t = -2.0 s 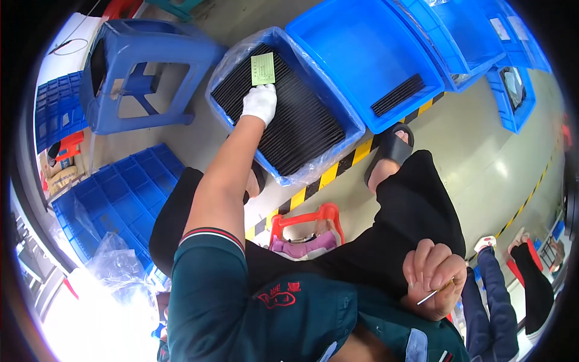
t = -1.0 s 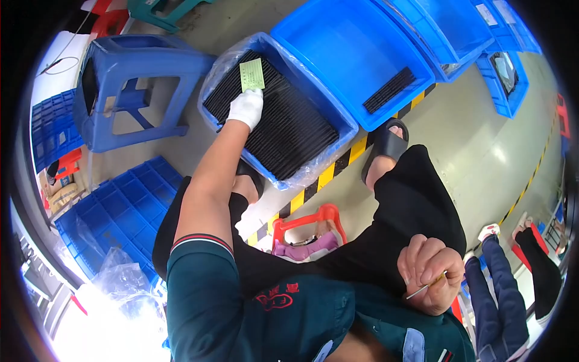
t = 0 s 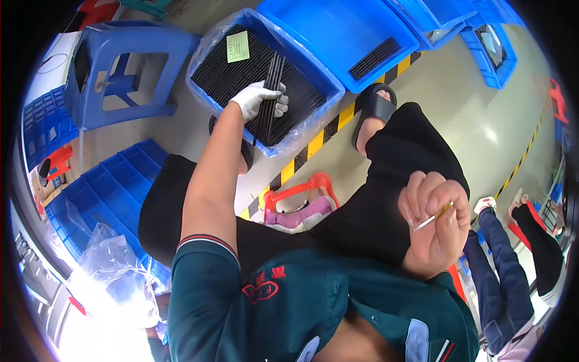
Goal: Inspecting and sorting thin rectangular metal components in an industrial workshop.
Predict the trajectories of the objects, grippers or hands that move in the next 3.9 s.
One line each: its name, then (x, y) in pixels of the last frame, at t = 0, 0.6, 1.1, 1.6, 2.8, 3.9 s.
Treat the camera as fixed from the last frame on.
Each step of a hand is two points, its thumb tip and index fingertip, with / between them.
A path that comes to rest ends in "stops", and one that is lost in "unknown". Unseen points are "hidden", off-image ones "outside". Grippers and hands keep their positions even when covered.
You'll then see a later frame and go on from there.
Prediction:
bundle of thin black metal strips: (270, 98) (285, 119) (290, 117) (281, 112) (194, 111) (204, 175)
small yellow-handled metal pick: (433, 216) (432, 221) (434, 221) (429, 219) (357, 102) hidden
left hand: (280, 92)/(280, 89) (293, 110)/(291, 106) (296, 112)/(291, 104) (288, 103)/(285, 101) (146, 87)/(147, 81) (208, 180)/(233, 127)
right hand: (453, 214)/(429, 206) (452, 221)/(428, 209) (453, 221)/(430, 210) (449, 219)/(426, 208) (393, 112)/(379, 96) outside

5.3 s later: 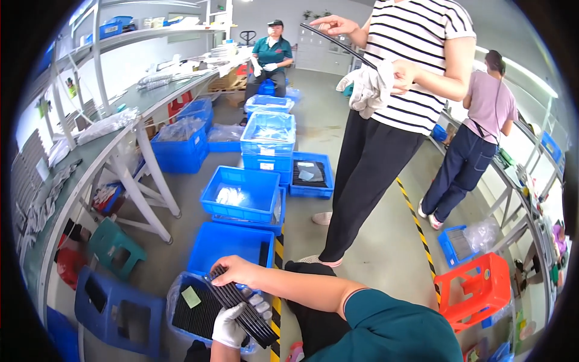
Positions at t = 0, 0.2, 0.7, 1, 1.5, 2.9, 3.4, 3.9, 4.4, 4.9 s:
bundle of thin black metal strips: (242, 308) (238, 312) (234, 312) (235, 312) (234, 310) (183, 309) (175, 306) (186, 306) (217, 300) (177, 307)
small yellow-handled metal pick: hidden hidden hidden hidden hidden (210, 289) (216, 293) (214, 274) (207, 262) (216, 288)
left hand: (242, 306)/(248, 294) (237, 308)/(245, 294) (231, 311)/(240, 296) (233, 311)/(240, 297) (232, 307)/(241, 293) (167, 302)/(169, 283) (165, 303)/(162, 284) (181, 299)/(182, 281) (203, 292)/(212, 275) (161, 301)/(162, 283)
right hand: (213, 285)/(209, 276) (210, 285)/(206, 277) (206, 286)/(201, 279) (207, 287)/(202, 279) (207, 283)/(202, 275) (208, 286)/(207, 286) (219, 301)/(213, 293) (215, 278)/(212, 272) (205, 264)/(204, 262) (217, 297)/(213, 289)

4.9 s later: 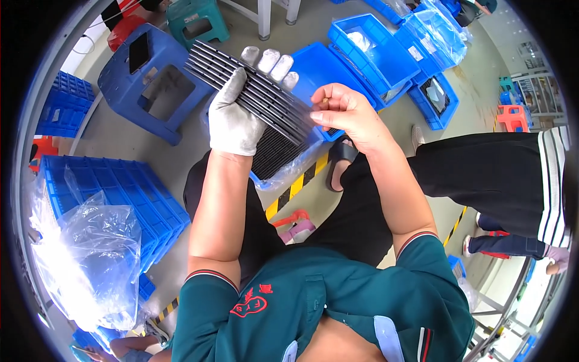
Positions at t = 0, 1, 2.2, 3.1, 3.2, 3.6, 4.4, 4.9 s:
bundle of thin black metal strips: (252, 91) (253, 89) (301, 115) (305, 112) (307, 111) (315, 114) (327, 117) (321, 119)
small yellow-handled metal pick: (320, 104) hidden (320, 92) (324, 92) (325, 92) (328, 92) (340, 92) (329, 99)
left hand: (238, 70)/(258, 52) (244, 72)/(256, 51) (310, 114)/(322, 100) (315, 109)/(325, 99) (314, 111)/(327, 100) (324, 109)/(334, 100) (336, 111)/(342, 100) (332, 115)/(336, 104)
right hand: (314, 114)/(314, 102) (302, 132)/(299, 112) (324, 91)/(322, 83) (328, 92)/(328, 87) (327, 93)/(329, 89) (329, 94)/(332, 88) (340, 96)/(344, 89) (331, 102)/(337, 97)

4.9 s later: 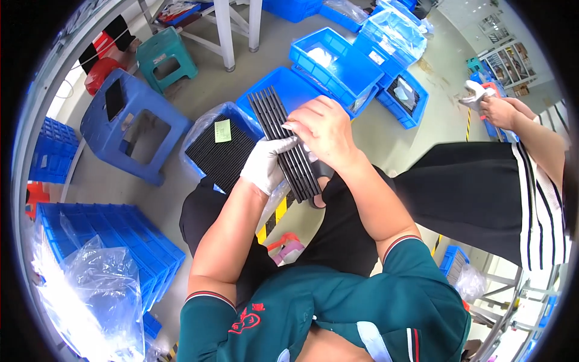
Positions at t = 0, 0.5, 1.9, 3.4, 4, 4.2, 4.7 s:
bundle of thin black metal strips: (286, 143) (277, 140) (281, 153) (288, 160) (291, 163) stops
small yellow-handled metal pick: (289, 123) (287, 110) hidden hidden (267, 106) (266, 106) (277, 100)
left hand: (295, 138)/(299, 126) (287, 136)/(292, 124) (295, 151)/(302, 135) (296, 157)/(311, 144) (303, 162)/(316, 148) stops
right hand: (292, 125)/(297, 120) (287, 114)/(289, 109) (276, 111)/(273, 100) (267, 117)/(261, 106) stops

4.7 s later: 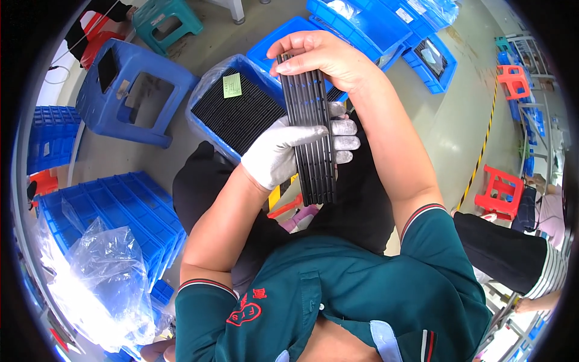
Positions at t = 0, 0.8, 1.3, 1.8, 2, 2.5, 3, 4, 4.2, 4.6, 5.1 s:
bundle of thin black metal strips: (311, 127) (288, 113) (276, 108) (272, 107) (271, 108) (271, 105) (269, 105) stops
small yellow-handled metal pick: (291, 51) (314, 40) (288, 73) (282, 74) (280, 79) (279, 79) (281, 68) (278, 72) (266, 87) (273, 79) (269, 82)
left hand: (323, 127)/(341, 112) (305, 108)/(310, 87) (291, 103)/(296, 83) (290, 103)/(292, 85) (287, 100)/(293, 85) (287, 95)/(285, 79) (287, 98)/(286, 78) (284, 94)/(283, 75) (281, 93)/(277, 77) stops
right hand: (280, 66)/(271, 57) (318, 40)/(307, 38) (291, 71)/(284, 67) (284, 75)/(282, 69) (280, 81)/(281, 75) (285, 81)/(279, 71) (283, 72)/(285, 66) (278, 75)/(280, 69) (270, 87)/(271, 81) (274, 81)/(276, 75) (269, 85)/(273, 78)

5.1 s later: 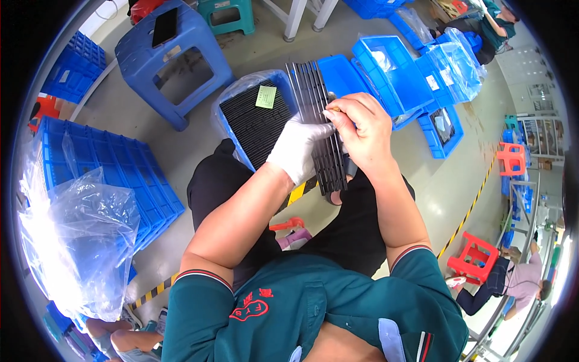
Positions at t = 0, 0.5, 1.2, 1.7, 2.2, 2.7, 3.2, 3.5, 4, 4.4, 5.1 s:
bundle of thin black metal strips: (318, 127) (318, 124) (318, 126) (321, 126) (322, 126) (322, 127) (316, 125) (304, 116) (296, 114) stops
small yellow-handled metal pick: (331, 110) (324, 111) (325, 110) (328, 109) (317, 116) (323, 110) (335, 101) (344, 109) (330, 120) (324, 121) (331, 112)
left hand: (335, 121)/(335, 105) (330, 124)/(330, 110) (333, 124)/(333, 108) (334, 120)/(337, 113) (332, 125)/(335, 115) (333, 123)/(336, 117) (329, 116)/(331, 105) (291, 86)/(319, 93) (302, 94)/(309, 91) (299, 95)/(307, 90) (300, 92)/(305, 88)
right hand: (330, 112)/(336, 108) (326, 115)/(327, 109) (325, 113)/(330, 107) (328, 113)/(331, 107) (320, 117)/(323, 110) (322, 114)/(325, 107) (336, 105)/(339, 101) (344, 112)/(346, 108) (331, 124)/(334, 118) (325, 122)/(329, 118) (327, 115)/(332, 111)

